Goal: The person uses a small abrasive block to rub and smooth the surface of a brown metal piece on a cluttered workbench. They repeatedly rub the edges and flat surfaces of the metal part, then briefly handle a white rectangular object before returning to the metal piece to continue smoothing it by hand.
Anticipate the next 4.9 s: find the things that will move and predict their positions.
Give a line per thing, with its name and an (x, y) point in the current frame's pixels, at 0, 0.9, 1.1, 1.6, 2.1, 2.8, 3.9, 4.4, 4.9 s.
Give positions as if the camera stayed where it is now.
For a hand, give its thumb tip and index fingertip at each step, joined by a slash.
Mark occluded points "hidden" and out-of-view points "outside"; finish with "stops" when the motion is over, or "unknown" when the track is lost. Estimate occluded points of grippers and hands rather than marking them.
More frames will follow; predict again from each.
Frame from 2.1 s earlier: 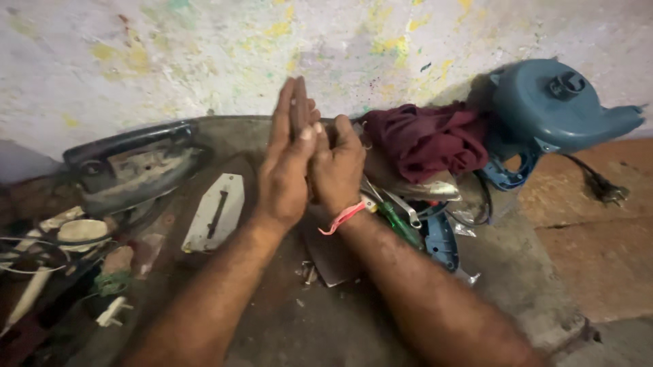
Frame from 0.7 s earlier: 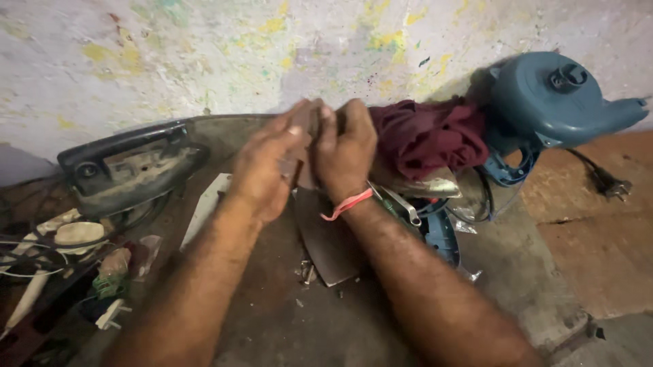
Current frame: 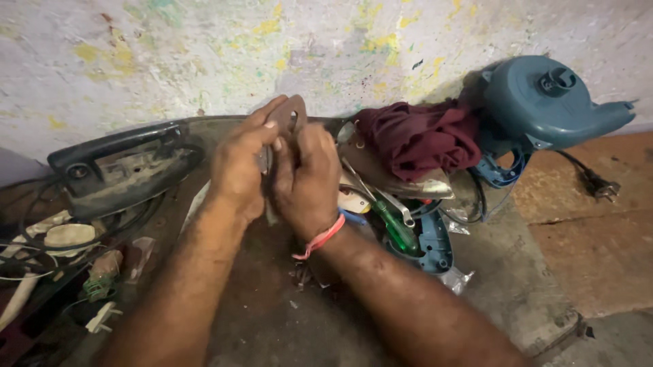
brown pointed metal plate: (282, 131) (280, 134) (303, 146) (282, 130) (289, 123) (303, 144) (293, 129) (313, 137) (293, 136)
small brown abrasive piece: (272, 168) hidden hidden hidden (277, 160) (302, 172) hidden (310, 174) (319, 161)
left hand: (274, 128)/(286, 105) (257, 108)/(296, 121) (280, 119)/(307, 112) (260, 108)/(295, 103) (257, 110)/(295, 103) (291, 122)/(316, 102) (283, 123)/(294, 94) (304, 122)/(308, 97) (267, 115)/(269, 98)
right hand: (292, 139)/(304, 146) (290, 123)/(305, 130) (312, 103)/(328, 124) (291, 122)/(306, 129) (287, 138)/(302, 142) (319, 111)/(334, 127) (297, 111)/(309, 120) (315, 112)/(332, 134) (314, 114)/(311, 130)

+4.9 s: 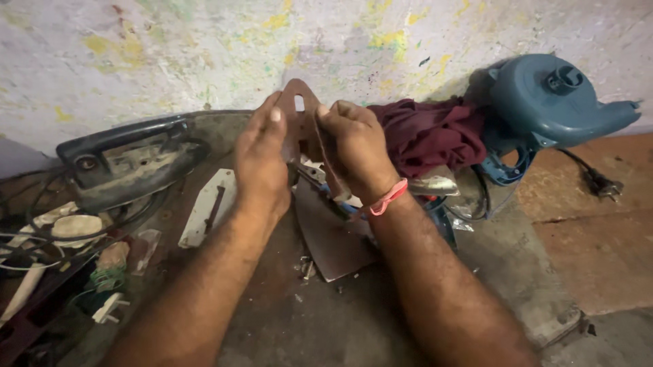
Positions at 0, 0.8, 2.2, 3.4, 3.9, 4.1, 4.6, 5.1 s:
brown pointed metal plate: (301, 133) (298, 135) (289, 136) (296, 134) (314, 142) (306, 131) (287, 125) (285, 122)
small brown abrasive piece: (326, 158) (311, 146) (294, 149) hidden hidden hidden (280, 164) (275, 166)
left hand: (277, 111)/(278, 94) (275, 111)/(303, 95) (257, 111)/(318, 117) (283, 116)/(308, 122) (306, 123)/(319, 117) (295, 122)/(312, 116) (286, 116)/(298, 103) (285, 107)/(300, 103)
right hand: (323, 111)/(319, 127) (299, 116)/(313, 124) (298, 110)/(308, 112) (297, 118)/(309, 117) (324, 113)/(338, 124) (300, 119)/(324, 133) (293, 139)/(302, 135) (282, 135)/(289, 130)

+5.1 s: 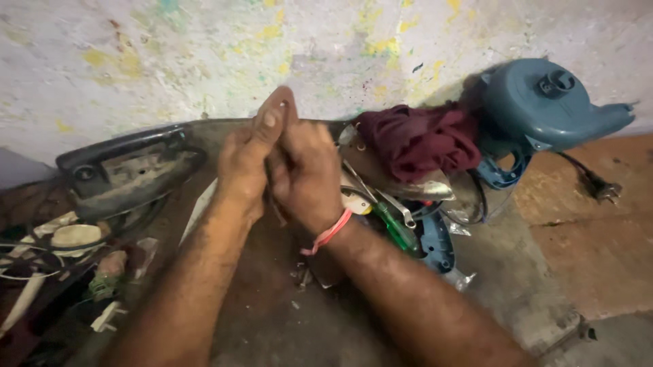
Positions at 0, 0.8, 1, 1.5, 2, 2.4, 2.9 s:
brown pointed metal plate: (281, 131) (293, 138) (299, 138) (284, 127) (270, 123) (266, 128) (278, 139)
small brown abrasive piece: (270, 173) (300, 161) (307, 158) (298, 161) (286, 174) (280, 174) (296, 158)
left hand: (280, 116)/(295, 111) (300, 129)/(302, 113) (295, 122)/(300, 103) (266, 115)/(275, 83) (259, 124)/(260, 75) (235, 124)/(260, 85) (252, 128)/(269, 95)
right hand: (277, 143)/(284, 138) (306, 128)/(315, 134) (303, 118)/(320, 134) (299, 127)/(314, 142) (296, 131)/(311, 147) (290, 135)/(301, 142) (297, 126)/(307, 143)

